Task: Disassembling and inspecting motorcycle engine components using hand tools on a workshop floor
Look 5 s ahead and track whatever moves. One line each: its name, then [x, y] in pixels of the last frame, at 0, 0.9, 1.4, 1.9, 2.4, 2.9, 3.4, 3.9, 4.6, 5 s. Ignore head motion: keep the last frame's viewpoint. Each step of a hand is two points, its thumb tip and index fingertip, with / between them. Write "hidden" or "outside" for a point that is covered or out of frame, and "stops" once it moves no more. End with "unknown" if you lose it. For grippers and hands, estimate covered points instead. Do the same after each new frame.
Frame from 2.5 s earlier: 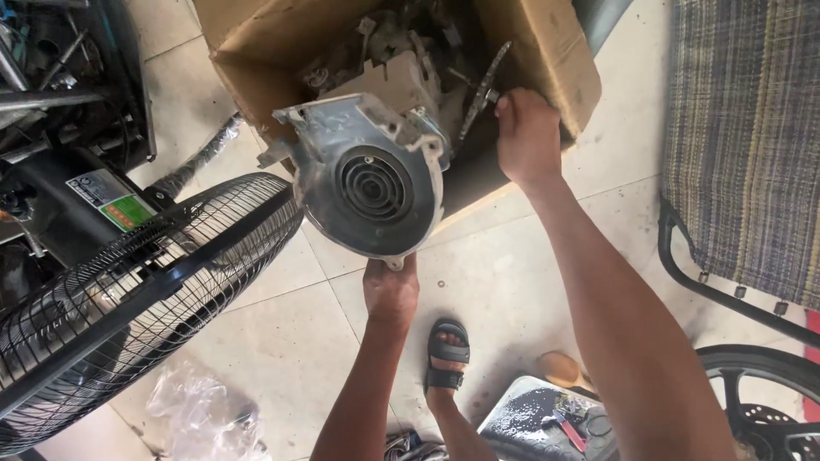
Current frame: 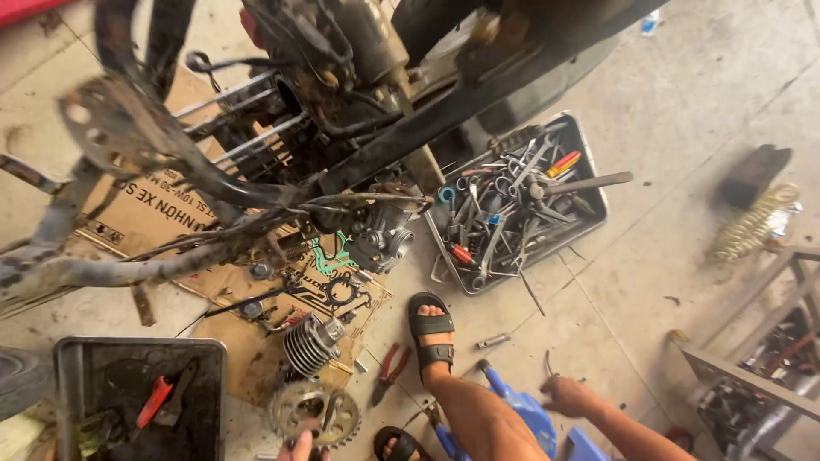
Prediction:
toothed metal sprocket with bolt: [315, 415] [377, 373] [362, 443] outside outside outside outside outside outside outside
red-handled pliers: [388, 373] [388, 373] [388, 373] [388, 373] [391, 386] [431, 359] [443, 395] [455, 395] [465, 409] [473, 427]
green air blow gun: [552, 378] [577, 431] [579, 422] hidden hidden hidden hidden hidden hidden hidden
left hand: [307, 436]/[313, 423] [364, 395]/[375, 378] [380, 423]/[388, 414] outside outside outside outside outside outside outside
right hand: [546, 407]/[542, 389] [591, 391]/[587, 381] [573, 427]/[578, 416] [468, 382]/[460, 366] [420, 400]/[405, 398] [479, 436]/[452, 430] outside outside outside outside

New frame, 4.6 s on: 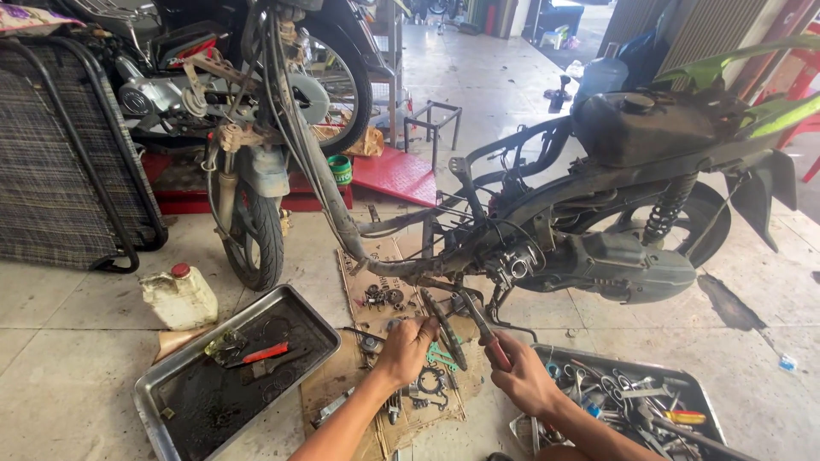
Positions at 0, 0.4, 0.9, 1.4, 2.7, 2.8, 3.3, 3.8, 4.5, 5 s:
toothed metal sprocket with bolt: [443, 330] [446, 329] [447, 347] [487, 342] [485, 373] stops
red-handled pliers: [487, 333] [487, 349] [458, 378] [491, 392] [483, 445] [483, 445] [478, 456] [480, 449] stops
left hand: [435, 319]/[434, 346] [444, 328]/[434, 330] [436, 327]/[436, 321] [477, 328]/[483, 335] [481, 366]/[479, 368] [483, 357]/[480, 367] [480, 355]/[480, 368] [481, 360]/[478, 368] [483, 366]/[474, 366] [478, 355]/[479, 373]
right hand: [500, 377]/[485, 357] [496, 386]/[487, 366] [490, 397]/[481, 366] [521, 395]/[510, 370] [502, 417]/[495, 404] [502, 417]/[495, 404] [494, 432]/[488, 420] [498, 423]/[491, 409] stops

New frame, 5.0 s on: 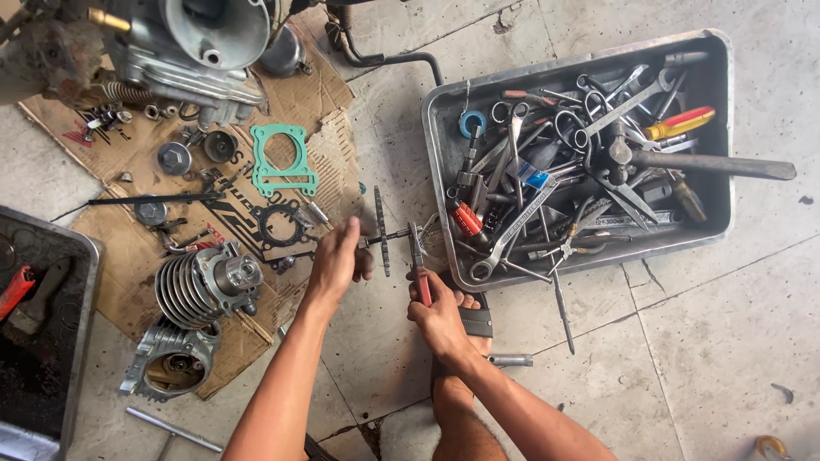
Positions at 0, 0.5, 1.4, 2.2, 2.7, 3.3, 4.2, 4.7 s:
toothed metal sprocket with bolt: [382, 234] [379, 236] [377, 237] [373, 241] [383, 242] [360, 238] [369, 237] [373, 243]
red-handled pliers: [420, 268] [417, 270] [415, 271] [413, 274] [417, 278] [409, 284] [406, 281] [403, 280]
left hand: [358, 219]/[373, 234] [358, 235]/[363, 237] [359, 225]/[369, 235] [359, 240]/[358, 268] [340, 249]/[352, 244] [342, 264]/[343, 257] [343, 258]/[349, 254] [352, 259]/[356, 250]
right hand: [415, 314]/[406, 280] [413, 318]/[404, 283] [411, 321]/[401, 286] [412, 324]/[404, 289] [410, 326]/[403, 296] [402, 318]/[403, 292] [404, 324]/[405, 273] [401, 319]/[396, 288]

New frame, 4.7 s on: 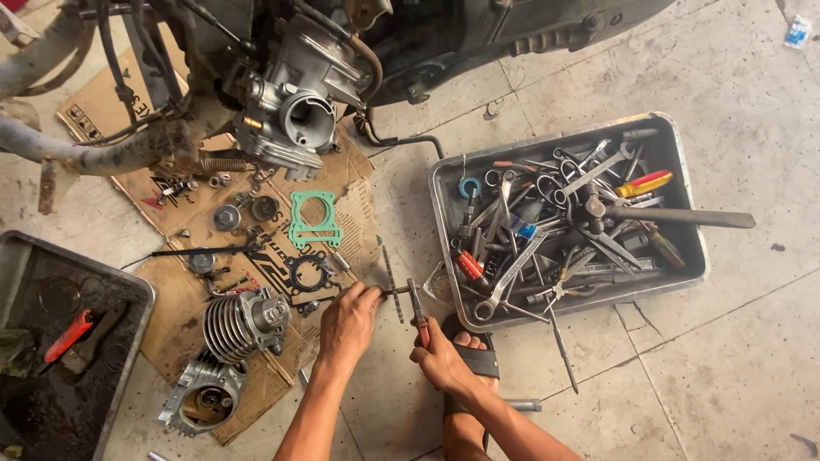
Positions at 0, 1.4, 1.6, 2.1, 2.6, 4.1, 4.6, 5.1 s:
toothed metal sprocket with bolt: [392, 286] [404, 280] [402, 275] [409, 259] [396, 256] [405, 298] [429, 290] [429, 279]
red-handled pliers: [419, 318] [380, 330] [370, 310] [379, 294] [363, 294] [395, 321] [431, 317] [428, 303]
L-shaped metal socket wrench: hidden hidden hidden hidden hidden [414, 274] [431, 268] [413, 254]
left hand: [375, 300]/[377, 292] [384, 338]/[354, 320] [367, 325]/[352, 309] [359, 290]/[349, 291] [346, 289]/[342, 287] [372, 330]/[375, 322] [428, 317]/[414, 317] [417, 309]/[414, 310]
right hand: [418, 352]/[412, 326] [622, 239]/[622, 230] [625, 251]/[627, 247] [544, 232]/[538, 224] [492, 204]/[492, 209] [418, 267]/[421, 260] [449, 262]/[455, 267] [411, 241]/[419, 236]

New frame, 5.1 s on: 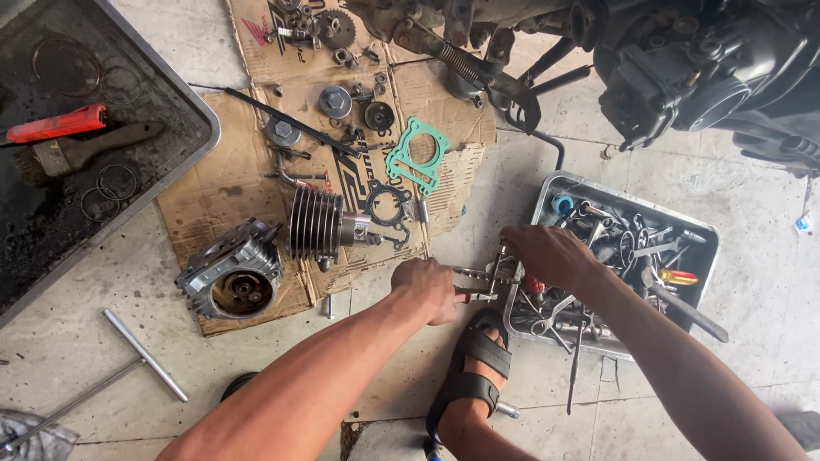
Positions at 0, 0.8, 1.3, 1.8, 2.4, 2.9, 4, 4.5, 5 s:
toothed metal sprocket with bolt: [477, 275] [463, 283] [468, 281] [469, 283] [472, 283] [475, 281] [477, 271] [474, 264] [474, 257]
red-handled pliers: [464, 297] [433, 302] [438, 295] [439, 297] [445, 299] [450, 295] [467, 289] [461, 284] [452, 280]
L-shaped metal socket wrench: [502, 254] [485, 253] [497, 249] [505, 253] [508, 253] [507, 254] [506, 248] stops
left hand: [453, 297]/[441, 295] [398, 307]/[407, 297] [406, 295]/[408, 285] [403, 294]/[414, 284] [417, 293]/[414, 286] [418, 293]/[417, 286] [445, 294]/[432, 286] [433, 289]/[424, 286] [421, 287]/[418, 282]
right hand: [513, 244]/[514, 240] [489, 249]/[472, 250] [488, 249]/[506, 265] [494, 260]/[493, 262] [493, 255]/[514, 274] [497, 245]/[509, 249] [506, 232]/[517, 241] [501, 232]/[515, 240] [501, 225]/[515, 242]

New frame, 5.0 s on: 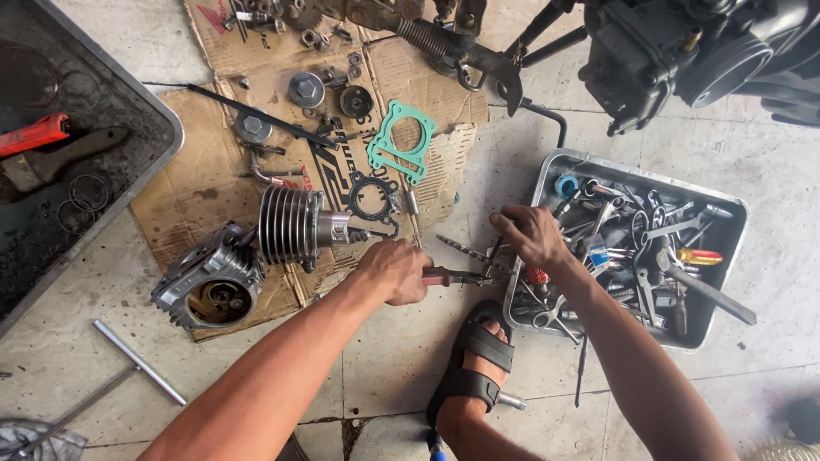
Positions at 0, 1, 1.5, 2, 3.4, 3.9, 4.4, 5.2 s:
toothed metal sprocket with bolt: [469, 252] [463, 272] [466, 274] [466, 266] [474, 273] [481, 268] [484, 267] [477, 259]
red-handled pliers: [446, 277] [427, 288] [434, 289] [439, 285] [454, 288] [469, 289] [468, 286] [467, 281]
left hand: [414, 286]/[412, 280] [395, 286]/[406, 276] [403, 281]/[404, 273] [421, 270]/[407, 269] [439, 276]/[420, 261] [437, 270]/[433, 269] [439, 268]/[429, 271] [438, 279]/[435, 277]
right hand: [493, 219]/[510, 237] [502, 259]/[499, 258] [503, 268]/[521, 280] [495, 262]/[520, 288] [520, 250]/[522, 249] [530, 235]/[541, 241] [516, 229]/[520, 247] [511, 234]/[525, 238]

